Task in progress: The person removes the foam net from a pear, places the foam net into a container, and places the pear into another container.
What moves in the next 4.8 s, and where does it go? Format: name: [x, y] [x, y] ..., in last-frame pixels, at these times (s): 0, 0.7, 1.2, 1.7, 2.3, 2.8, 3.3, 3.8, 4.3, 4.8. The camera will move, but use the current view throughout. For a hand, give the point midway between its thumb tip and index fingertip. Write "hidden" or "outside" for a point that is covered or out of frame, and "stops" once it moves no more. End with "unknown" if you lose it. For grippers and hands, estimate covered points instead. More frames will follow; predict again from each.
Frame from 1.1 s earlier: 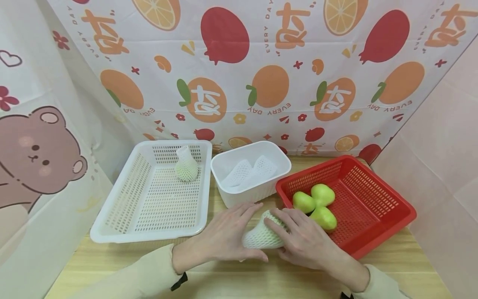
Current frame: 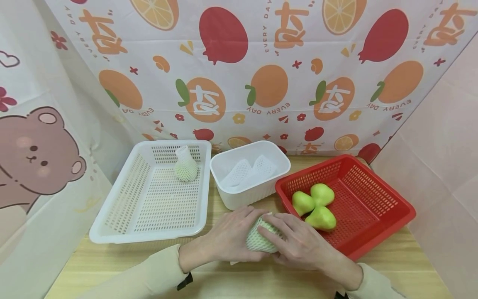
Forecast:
green pear: [265, 233] [260, 234] [258, 233] [260, 235] [261, 234] [264, 234] [273, 231] [292, 223] [318, 213] [332, 211]
white foam net: [261, 235] [257, 235] [255, 234] [256, 236] [257, 235] [260, 236] [260, 234] [254, 229] [252, 213] [253, 182]
left hand: [256, 234] [249, 234] [246, 236] [247, 237] [246, 234] [247, 234] [247, 235] [241, 233] [235, 216] [233, 187]
right hand: [251, 242] [254, 240] [263, 232] [259, 234] [255, 234] [256, 235] [266, 233] [285, 225] [312, 215] [325, 213]

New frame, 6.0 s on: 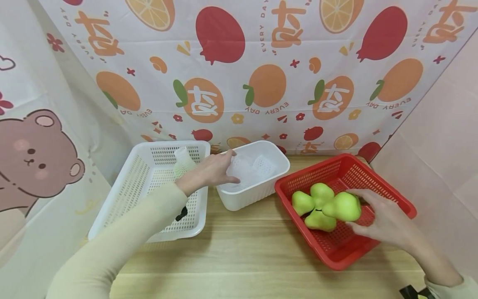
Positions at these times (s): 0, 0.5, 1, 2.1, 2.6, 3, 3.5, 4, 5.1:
left hand: [224, 167] [225, 173] [227, 193] [226, 215] [226, 216] [224, 214] [223, 212] [219, 210] [184, 185]
right hand: [336, 210] [340, 208] [342, 206] [335, 209] [335, 210] [333, 203] [315, 195] [293, 195] [285, 197]

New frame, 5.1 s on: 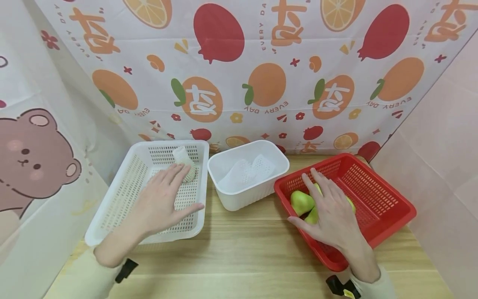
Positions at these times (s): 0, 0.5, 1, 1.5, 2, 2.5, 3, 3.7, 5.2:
left hand: [183, 186] [161, 167] [156, 164] [166, 159] [168, 162] [172, 172] [174, 169] [173, 166] [182, 172]
right hand: [284, 198] [284, 202] [289, 207] [286, 212] unknown

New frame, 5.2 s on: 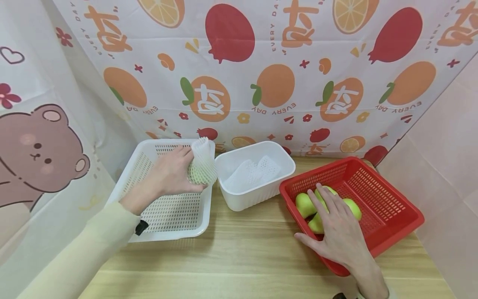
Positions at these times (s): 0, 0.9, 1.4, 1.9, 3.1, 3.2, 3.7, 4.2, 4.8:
green pear: [202, 171] [216, 194] [228, 215] [244, 236] [250, 251] [250, 251] [250, 253] [251, 244] [262, 219]
white foam net: [202, 164] [215, 186] [228, 210] [244, 229] [252, 246] [252, 246] [252, 248] [252, 238] [258, 214]
left hand: [189, 171] [204, 194] [213, 219] [230, 235] [237, 250] [237, 251] [237, 252] [238, 243] [247, 221]
right hand: [290, 215] [289, 214] [286, 216] [285, 217] [280, 222] [279, 223] [278, 223] [273, 223] [261, 221]

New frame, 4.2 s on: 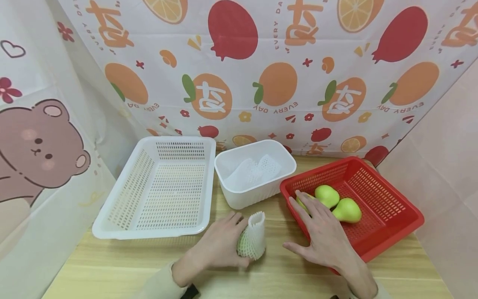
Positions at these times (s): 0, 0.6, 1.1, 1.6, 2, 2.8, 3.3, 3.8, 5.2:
green pear: [252, 243] [262, 218] [269, 219] [272, 223] [277, 221] [272, 226] [268, 230] [265, 231] [262, 228]
white foam net: [252, 237] [259, 213] [260, 215] [261, 220] [265, 220] [266, 226] [266, 230] [265, 231] [259, 229]
left hand: [238, 241] [248, 220] [251, 220] [258, 225] [248, 220] [249, 228] [257, 234] [254, 234] [249, 229]
right hand: [274, 222] [261, 219] [259, 219] [257, 222] [262, 220] [257, 225] [251, 228] [250, 228] [258, 228]

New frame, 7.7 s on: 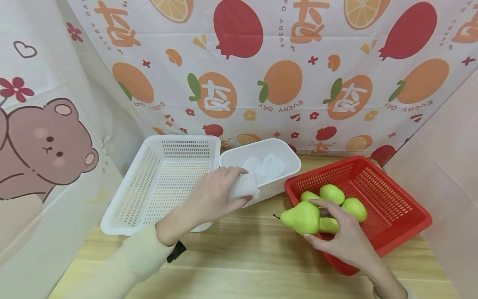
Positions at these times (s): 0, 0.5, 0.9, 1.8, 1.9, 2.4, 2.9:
green pear: [301, 218] [309, 218] [311, 218] [314, 217] [315, 217] [329, 212] [345, 218]
white foam net: [244, 186] [244, 164] [243, 149] [249, 146] [250, 149] stops
left hand: [235, 187] [234, 165] [234, 148] [237, 141] [235, 143] [233, 148] [229, 167]
right hand: [295, 220] [302, 221] [303, 220] [305, 219] [306, 219] [321, 214] [337, 219]

